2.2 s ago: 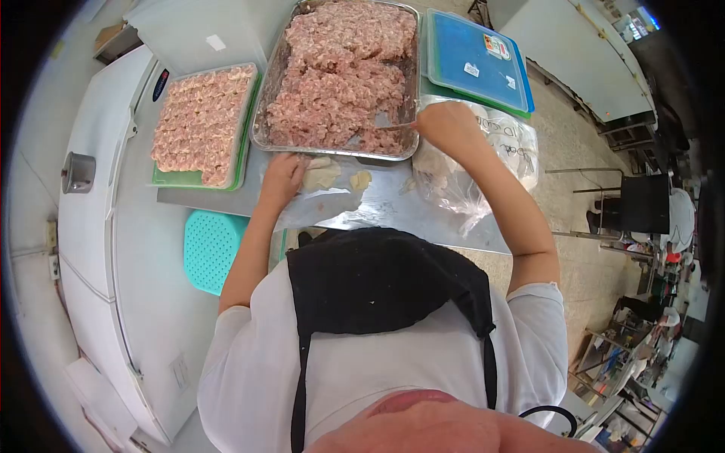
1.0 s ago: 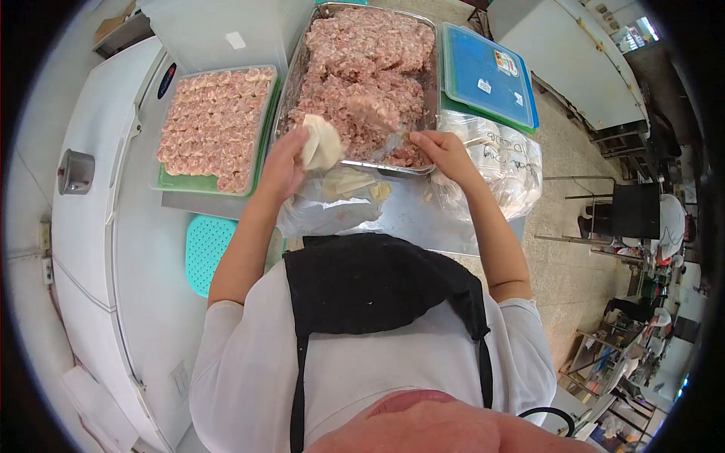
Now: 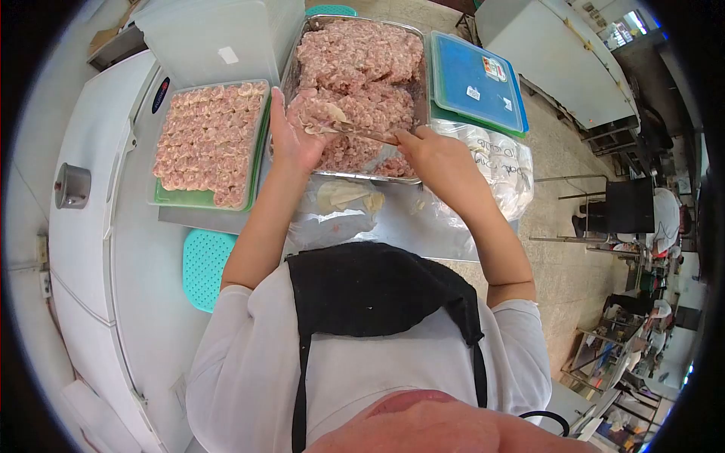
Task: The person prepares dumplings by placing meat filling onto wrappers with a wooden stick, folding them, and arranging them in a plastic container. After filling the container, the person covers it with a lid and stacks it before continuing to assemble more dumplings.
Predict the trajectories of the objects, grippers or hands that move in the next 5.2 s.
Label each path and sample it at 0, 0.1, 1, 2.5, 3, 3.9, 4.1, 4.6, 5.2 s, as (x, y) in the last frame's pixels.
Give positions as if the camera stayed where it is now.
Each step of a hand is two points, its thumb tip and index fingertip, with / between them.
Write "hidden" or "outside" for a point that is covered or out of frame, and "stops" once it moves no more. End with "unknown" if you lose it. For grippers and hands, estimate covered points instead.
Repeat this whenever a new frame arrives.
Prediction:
wooden spreading stick: (365, 134) (353, 128) (391, 135) (323, 164) (326, 172) (380, 171) (394, 146) (403, 144) (390, 153)
round dumpling wrapper: (318, 113) (323, 110) (346, 132) (212, 164) hidden hidden hidden hidden hidden
left hand: (274, 87)/(320, 88) (285, 83)/(323, 85) (370, 144)/(358, 134) (224, 178)/(213, 153) (159, 178)/(144, 157) (308, 200)/(311, 185) (269, 177)/(262, 163) (193, 183)/(176, 169) (200, 181)/(193, 168)
right hand: (401, 149)/(397, 132) (394, 152)/(391, 135) (425, 144)/(417, 131) (356, 182)/(356, 166) (342, 190)/(343, 179) (409, 170)/(420, 170) (417, 149)/(426, 149) (421, 144)/(434, 147) (385, 170)/(394, 168)

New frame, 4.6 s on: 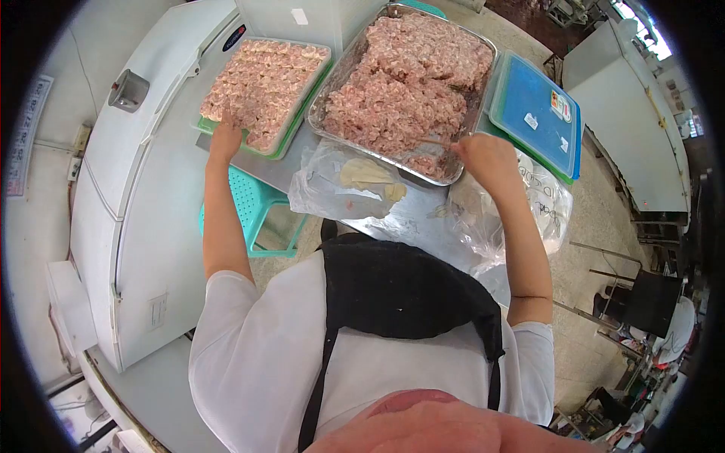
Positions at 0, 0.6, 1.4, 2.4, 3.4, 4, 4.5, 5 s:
wooden spreading stick: (437, 142) (422, 147) (404, 154) (400, 93) (427, 120) (401, 125) (387, 136) (316, 123)
round dumpling wrapper: (364, 173) (364, 173) (353, 167) (386, 96) (393, 104) (369, 114) (363, 115) (293, 114)
left hand: (235, 120)/(224, 103) (239, 119)/(237, 106) (347, 150)/(357, 152) (353, 61)/(392, 68) (406, 117)/(410, 74) (392, 122)/(385, 102) (376, 141)/(386, 113) (302, 135)/(304, 98)
right hand: (455, 146)/(468, 154) (412, 161)/(422, 163) (419, 154)/(433, 162) (416, 122)/(422, 112) (458, 149)/(452, 144) (434, 143)/(434, 129) (420, 161)/(418, 146) (348, 146)/(354, 127)

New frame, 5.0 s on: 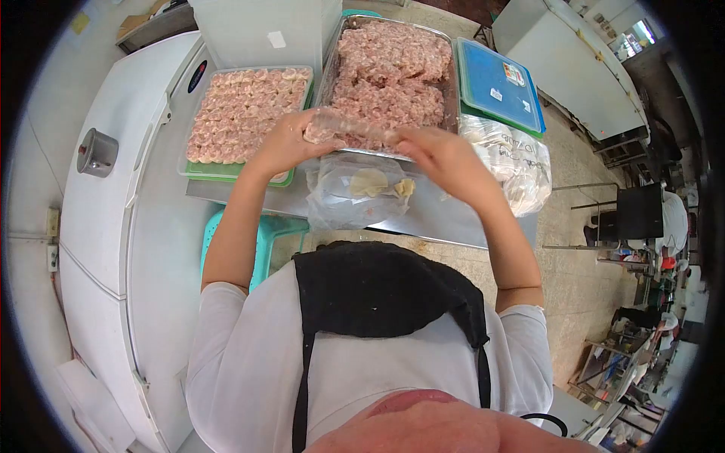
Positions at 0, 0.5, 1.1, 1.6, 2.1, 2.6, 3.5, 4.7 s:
wooden spreading stick: (365, 129) (368, 140) (389, 141) (444, 128) (436, 155) (428, 153) (424, 144) (408, 89)
round dumpling wrapper: (321, 129) (229, 161) (238, 158) hidden hidden hidden hidden hidden
round dumpling wrapper: (368, 183) (368, 183) (368, 183) (368, 183) (362, 178) (359, 135) (358, 113) (363, 82)
left hand: (339, 146)/(327, 112) (230, 165)/(224, 148) (235, 166)/(241, 139) (294, 147)/(294, 135) (364, 168)/(360, 167) (352, 119)/(367, 118) (346, 93)/(361, 93) (353, 64)/(366, 63)
right hand: (404, 143)/(399, 128) (397, 164)/(400, 155) (414, 162)/(414, 154) (465, 127)/(469, 129) (459, 155)/(460, 157) (444, 153)/(449, 161) (443, 144)/(448, 157) (432, 109)/(431, 107)

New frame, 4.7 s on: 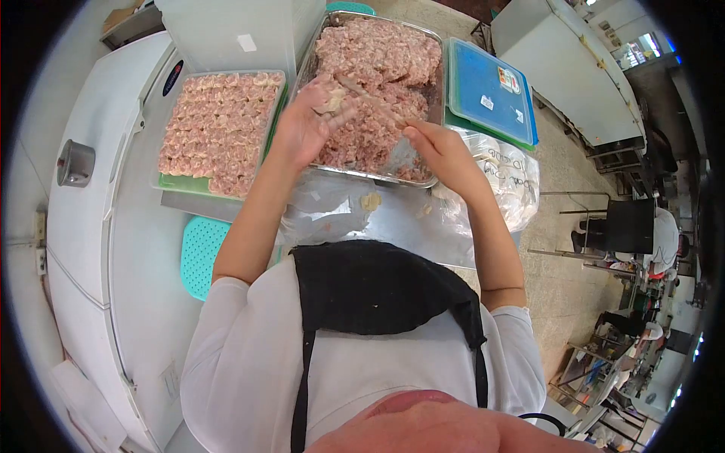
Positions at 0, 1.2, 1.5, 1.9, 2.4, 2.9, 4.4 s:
wooden spreading stick: (379, 108) (400, 133) (396, 145) (403, 150) (330, 164) (313, 155) (408, 136)
round dumpling wrapper: (330, 99) (345, 127) (358, 142) (356, 144) (287, 152) (203, 160) hidden
thin clear plastic sheet: (326, 210) (326, 210) (326, 210) (326, 210) (326, 210) (326, 210) (343, 202)
left hand: (316, 81)/(335, 75) (367, 141)/(363, 96) (380, 160)/(368, 131) (379, 166)/(366, 135) (305, 177)/(306, 143) (213, 180)/(208, 144) (381, 233)/(377, 189)
right hand: (405, 133)/(406, 128) (437, 152)/(431, 142) (445, 162)/(442, 147) (445, 165)/(432, 161) (361, 192)/(363, 177) (324, 186)/(330, 169) (425, 162)/(423, 149)

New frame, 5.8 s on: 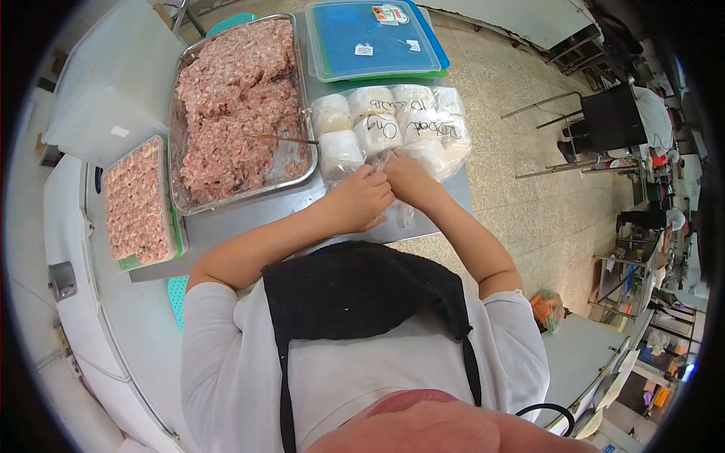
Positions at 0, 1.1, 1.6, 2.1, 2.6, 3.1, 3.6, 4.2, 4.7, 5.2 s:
clear plastic bag of wrapper packs: (392, 134) (391, 130) (390, 133) (383, 140) (383, 140) (383, 140) (383, 140) (393, 139) (374, 142) (348, 156)
stack of round dumpling wrappers: (378, 134) (378, 134) (375, 136) (381, 146) (357, 131) (269, 214) (256, 223) (233, 239) (221, 242) (232, 237)
thin clear plastic wrapping: hidden hidden hidden (378, 148) (342, 137) (255, 223) (265, 234) (224, 246) (208, 248) (220, 244)
left hand: (379, 218)/(386, 197) (391, 204)/(385, 185) (351, 207)/(366, 170) (316, 224)/(325, 198) (213, 222)/(212, 203) (257, 198)/(270, 176) (214, 205)/(271, 189) (217, 237)/(232, 210) (223, 255)/(211, 209) (235, 254)/(219, 212)
right hand: (387, 176)/(384, 171) (405, 105)/(411, 114) (374, 148)/(378, 121) (389, 159)/(397, 123) (351, 143)/(395, 106) (282, 238)/(272, 198) (301, 229)/(296, 205) (369, 163)/(370, 161) (381, 145)/(387, 142) (250, 224)/(252, 205)

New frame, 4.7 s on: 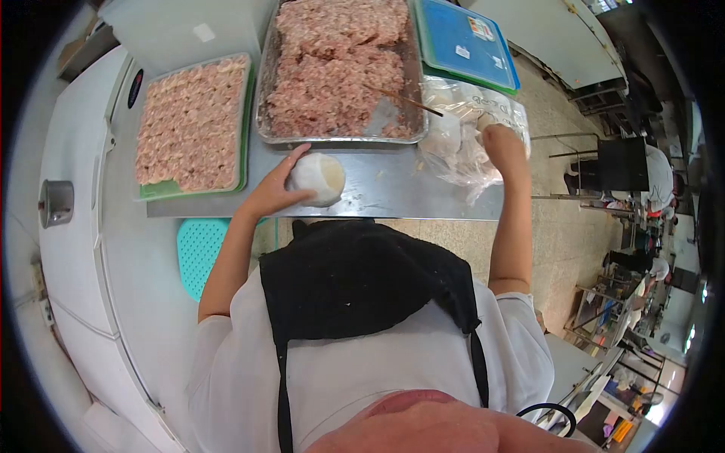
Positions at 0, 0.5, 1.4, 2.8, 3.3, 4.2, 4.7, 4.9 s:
stack of round dumpling wrappers: (317, 179) (335, 176) (336, 175) (336, 175) (336, 175) (361, 139) (390, 134) (376, 138)
thin clear plastic wrapping: (313, 179) (339, 177) (356, 169) (350, 181) (342, 191) (360, 189) stops
left hand: (313, 194)/(307, 142) (327, 196)/(330, 146) (294, 171)/(306, 160) (319, 179)/(315, 169) (301, 199)/(301, 191) (357, 143)/(356, 113) (330, 74)/(401, 81) (325, 78)/(394, 81)
right hand: (481, 134)/(483, 133) (356, 168)/(358, 151) (398, 161)/(403, 158) (389, 174)/(386, 148) (387, 186)/(387, 165) (383, 128)/(373, 116) (388, 121)/(378, 109) (377, 132)/(366, 118)

